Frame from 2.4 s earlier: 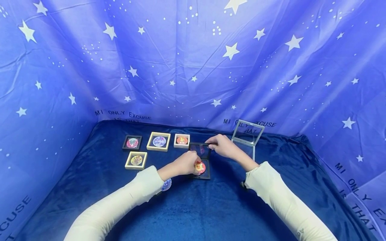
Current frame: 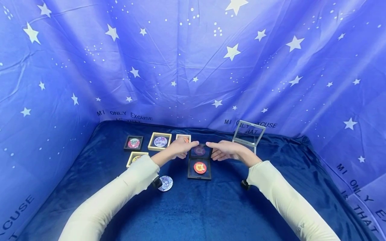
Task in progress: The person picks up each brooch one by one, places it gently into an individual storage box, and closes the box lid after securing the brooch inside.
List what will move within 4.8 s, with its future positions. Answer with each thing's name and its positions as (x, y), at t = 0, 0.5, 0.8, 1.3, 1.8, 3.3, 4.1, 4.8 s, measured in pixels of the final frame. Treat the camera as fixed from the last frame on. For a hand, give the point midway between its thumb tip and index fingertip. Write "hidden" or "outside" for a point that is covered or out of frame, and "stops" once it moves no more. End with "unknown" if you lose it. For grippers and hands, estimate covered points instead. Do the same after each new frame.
left hand: (199, 147) (199, 147) (198, 146) (198, 147) (198, 148) (199, 158) (199, 164) (199, 167)
right hand: (214, 149) (214, 150) (214, 150) (213, 151) (213, 151) (212, 159) (212, 164) (212, 165)

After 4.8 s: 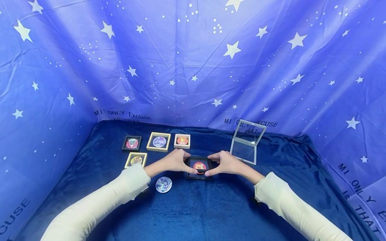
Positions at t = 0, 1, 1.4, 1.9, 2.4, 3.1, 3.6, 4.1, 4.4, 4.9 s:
round red and yellow brooch: (200, 167) (199, 167) (199, 167) (199, 166) (199, 167) (200, 167) (199, 167) (199, 167) (199, 167) (192, 166)
black hinged display box: (199, 167) (199, 167) (199, 167) (199, 166) (199, 167) (199, 166) (199, 167) (199, 167) (199, 167) (191, 166)
left hand: (199, 168) (197, 166) (197, 166) (197, 166) (197, 167) (197, 167) (194, 163) (194, 167) (193, 167) (186, 165)

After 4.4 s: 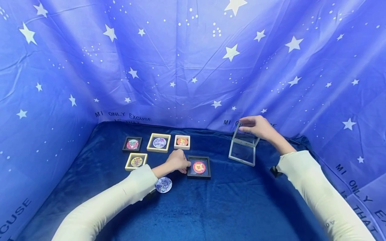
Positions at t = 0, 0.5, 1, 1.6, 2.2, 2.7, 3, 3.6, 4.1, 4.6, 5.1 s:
round red and yellow brooch: (199, 167) (192, 166) (178, 163) (166, 162) stops
black hinged display box: (198, 167) (191, 166) (177, 163) (166, 162) stops
light gray hinged display box: (244, 143) (244, 143) (245, 143) (244, 142) (244, 143) (244, 143) (244, 143) (244, 142) (244, 142) (241, 141) (232, 141)
left hand: (193, 167) (186, 165) (173, 161) (161, 161) (158, 160) (157, 161) (157, 160) (157, 161) (157, 161) (157, 161) (157, 157)
right hand: (244, 125) (262, 121) (265, 126) (265, 128) (266, 128) (266, 128) (266, 129) (266, 128) (267, 128) (264, 125) (254, 124)

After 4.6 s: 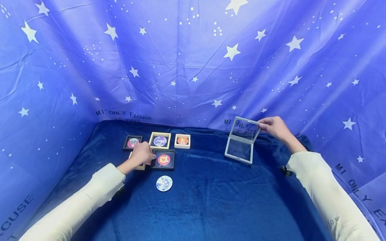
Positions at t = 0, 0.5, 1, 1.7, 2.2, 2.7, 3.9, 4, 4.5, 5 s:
round blue and white brooch: (164, 183) (164, 183) (164, 183) (164, 183) (164, 183) (165, 183) (172, 182) stops
light gray hinged display box: (241, 140) (232, 140) (222, 144) (216, 148) (213, 151) (211, 152) (207, 154) stops
left hand: (157, 160) (157, 156) (162, 156) (168, 171) (170, 180) (170, 186) (178, 186) (179, 186) stops
right hand: (264, 125) (254, 124) (243, 126) (236, 130) (232, 132) (230, 133) (225, 136) stops

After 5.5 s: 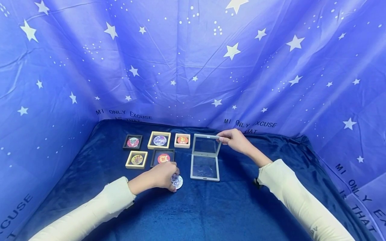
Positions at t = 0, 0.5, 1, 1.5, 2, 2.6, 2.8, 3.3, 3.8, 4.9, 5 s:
round blue and white brooch: (175, 181) (179, 179) (181, 173) (188, 167) (193, 161) (197, 160) (197, 160) (199, 160) (201, 163) (200, 166) (200, 167)
left hand: (181, 186) (185, 183) (188, 176) (195, 169) (200, 164) (204, 162) (204, 162) (205, 163) (207, 165) (206, 170) (206, 170)

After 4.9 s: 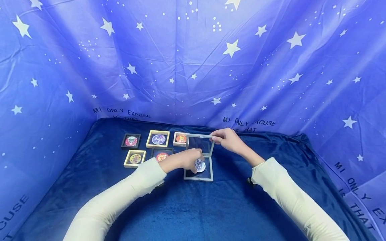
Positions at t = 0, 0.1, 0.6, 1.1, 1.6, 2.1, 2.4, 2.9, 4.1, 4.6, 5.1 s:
left hand: (205, 169) (205, 169) (205, 169) (205, 170) (205, 170) (210, 168) (215, 160) (202, 133) (196, 139) stops

